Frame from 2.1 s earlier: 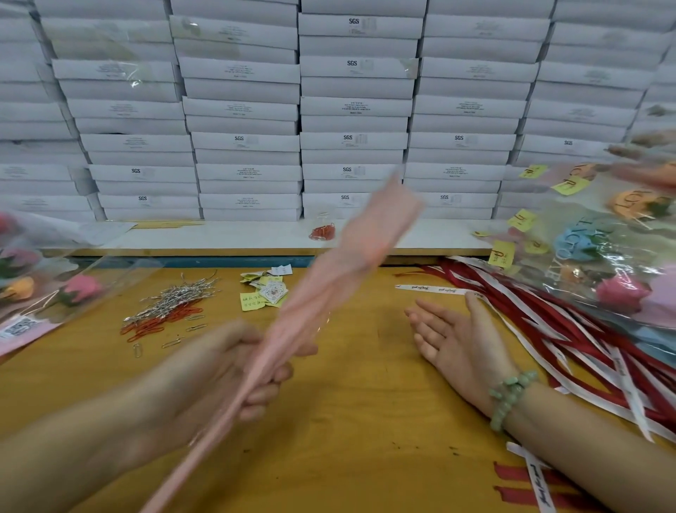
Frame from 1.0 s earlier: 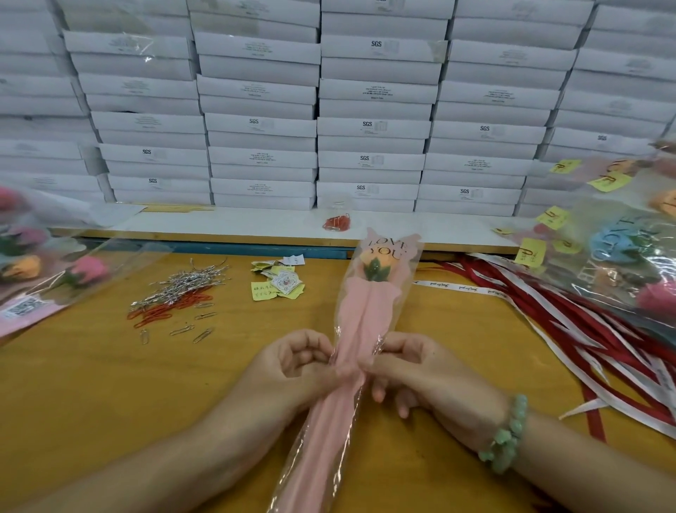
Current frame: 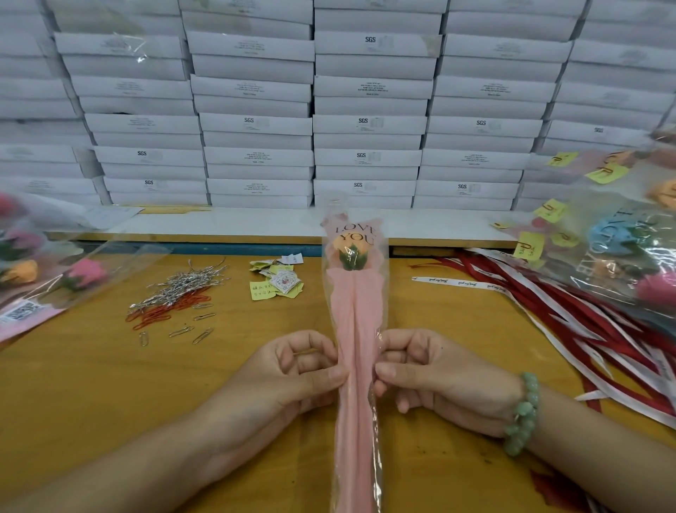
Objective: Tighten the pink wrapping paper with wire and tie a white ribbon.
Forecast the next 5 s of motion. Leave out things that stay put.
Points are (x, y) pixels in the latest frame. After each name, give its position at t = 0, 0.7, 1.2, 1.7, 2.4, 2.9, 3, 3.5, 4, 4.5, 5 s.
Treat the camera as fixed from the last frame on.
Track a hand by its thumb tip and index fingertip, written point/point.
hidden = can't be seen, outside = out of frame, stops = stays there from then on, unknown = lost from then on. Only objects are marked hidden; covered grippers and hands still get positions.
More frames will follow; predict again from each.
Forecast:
orange rose in pink paper and clear sleeve: (357, 354) (357, 357) (358, 367) (358, 361) (359, 360) (373, 357) (374, 359) (382, 355) stops
left hand: (356, 388)/(343, 359) (360, 395)/(350, 372) (366, 409)/(353, 379) (363, 404)/(346, 379) (366, 398)/(346, 317) (368, 398)/(369, 368) (371, 393)/(374, 365) (242, 278)/(254, 256) (170, 307)/(184, 292) (163, 298)/(169, 290) (165, 286)/(167, 274)
right hand: (370, 370)/(355, 362) (357, 389)/(347, 372) (356, 401)/(340, 359) (360, 400)/(342, 373) (352, 390)/(328, 354) (355, 400)/(339, 364) (356, 400)/(341, 365) (371, 390)/(357, 362) (367, 403)/(354, 369) (382, 403)/(354, 372) (379, 406)/(352, 371)

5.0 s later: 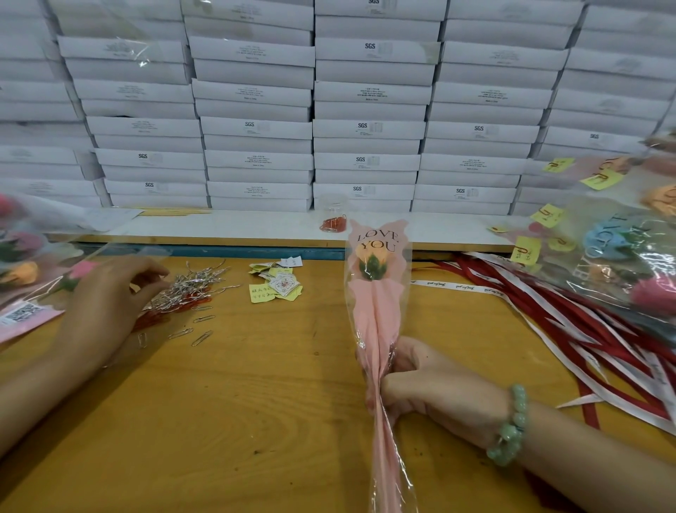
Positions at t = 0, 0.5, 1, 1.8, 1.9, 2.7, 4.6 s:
silver wire twist tie: hidden hidden (172, 251) (367, 394) (370, 399) (367, 400) (371, 385)
left hand: (165, 288)/(167, 276) (156, 266)/(158, 264) (161, 251)/(159, 251) (371, 395)/(361, 390) (367, 398)/(368, 395) (365, 402)/(367, 404) (373, 394)/(384, 388)
right hand: (376, 408)/(351, 373) (382, 408)/(349, 374) (379, 406)/(350, 373) (365, 403)/(349, 368) (368, 407)/(349, 374) (375, 392)/(338, 367) (370, 404)/(339, 370)

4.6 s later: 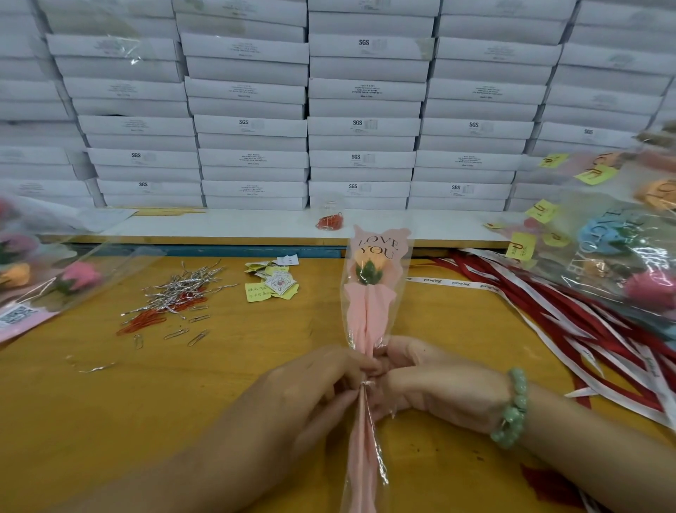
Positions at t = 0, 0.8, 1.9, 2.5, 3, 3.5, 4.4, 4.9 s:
orange rose in pink paper and clear sleeve: (365, 351) (364, 350) (357, 357) (325, 368) (323, 359) (340, 356) (344, 359) (349, 361)
silver wire twist tie: (368, 383) (358, 380) (345, 375) (335, 385) (344, 372) (359, 364) (356, 395) (365, 410)
left hand: (369, 392)/(380, 386) (352, 380)/(350, 380) (355, 394)/(356, 390) (324, 321)/(357, 381) (321, 351)/(348, 349) (345, 375)/(352, 339) (352, 375)/(333, 361) (345, 393)/(341, 366)
right hand: (366, 401)/(336, 368) (366, 381)/(346, 363) (351, 385)/(345, 374) (345, 390)/(343, 386) (349, 370)/(341, 376) (358, 367)/(349, 350) (354, 372)/(346, 374) (357, 373)/(350, 376)

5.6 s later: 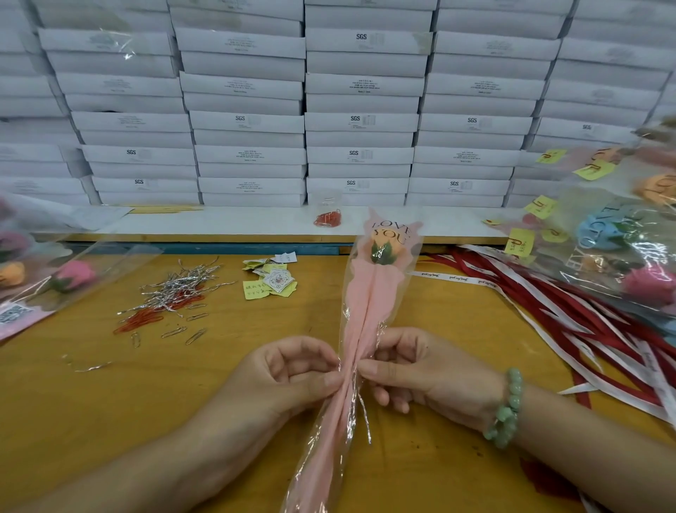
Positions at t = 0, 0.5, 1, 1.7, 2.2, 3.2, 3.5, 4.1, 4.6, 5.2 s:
orange rose in pink paper and clear sleeve: (352, 355) (352, 359) (348, 361) (358, 362) (348, 359) (350, 356) (350, 355) (348, 355) (346, 355) (337, 355)
silver wire twist tie: (364, 410) (351, 412) (339, 414) (339, 361) (341, 371) stops
left hand: (348, 392)/(343, 364) (361, 398)/(347, 376) (361, 398)/(336, 385) (360, 399)/(346, 393) (346, 391)/(339, 381) (343, 387)/(337, 377) (344, 384)/(342, 370) (344, 384)/(336, 371) (342, 385)/(333, 371) (329, 378)/(326, 371)
right hand: (357, 370)/(345, 370) (344, 375)/(352, 379) (346, 399)/(341, 396) (357, 362)/(360, 364) (352, 379)/(339, 374) (346, 377)/(342, 377) (349, 369)/(340, 380) (348, 369)/(345, 379) (348, 360)/(346, 377) (353, 379)/(349, 353)

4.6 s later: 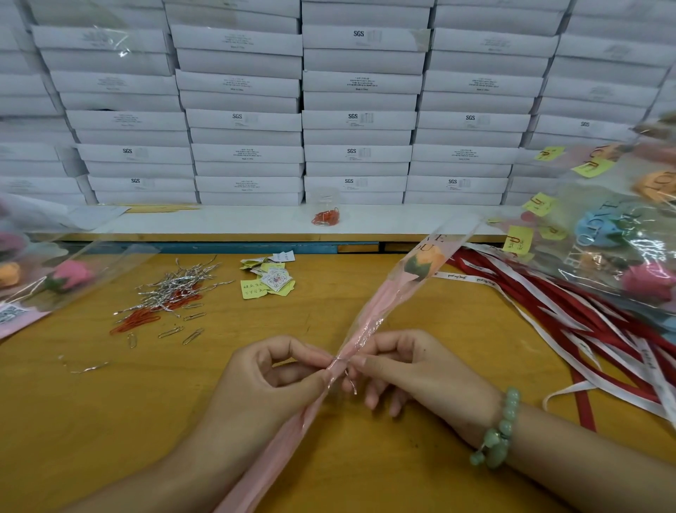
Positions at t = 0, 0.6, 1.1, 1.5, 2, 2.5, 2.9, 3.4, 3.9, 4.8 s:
orange rose in pink paper and clear sleeve: (344, 354) (335, 355) (340, 359) (343, 358) (343, 368) (366, 338) (347, 356) (342, 351) (345, 348) (338, 350)
left hand: (340, 384)/(331, 371) (327, 378)/(324, 370) (346, 394)/(319, 340) (338, 387)/(345, 343) (341, 393)/(339, 326) (330, 392)/(339, 336) (336, 390)/(339, 336) (343, 377)/(344, 337) (340, 376)/(346, 338) (335, 376)/(339, 339)
right hand: (346, 360)/(344, 376) (352, 378)/(347, 352) (341, 384)/(342, 370) (338, 381)/(349, 351) (338, 383)/(331, 351) (349, 378)/(338, 386) (358, 367)/(359, 382) (341, 361)/(341, 369) (343, 361)/(337, 354) (340, 370)/(335, 361)

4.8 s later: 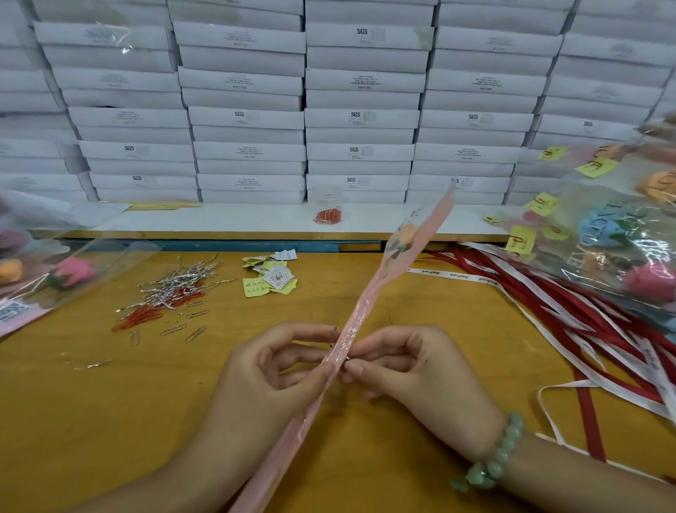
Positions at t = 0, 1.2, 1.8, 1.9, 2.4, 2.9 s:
left hand: (339, 374)/(343, 337) (341, 371)/(360, 348) (333, 366)/(351, 343) (331, 367)/(348, 341) (335, 369)/(354, 345) (337, 368)/(356, 348)
right hand: (343, 369)/(339, 360) (345, 362)/(347, 367) (348, 362)/(343, 357) (344, 372)/(341, 358) (349, 359)/(351, 370) (353, 357)/(349, 362)

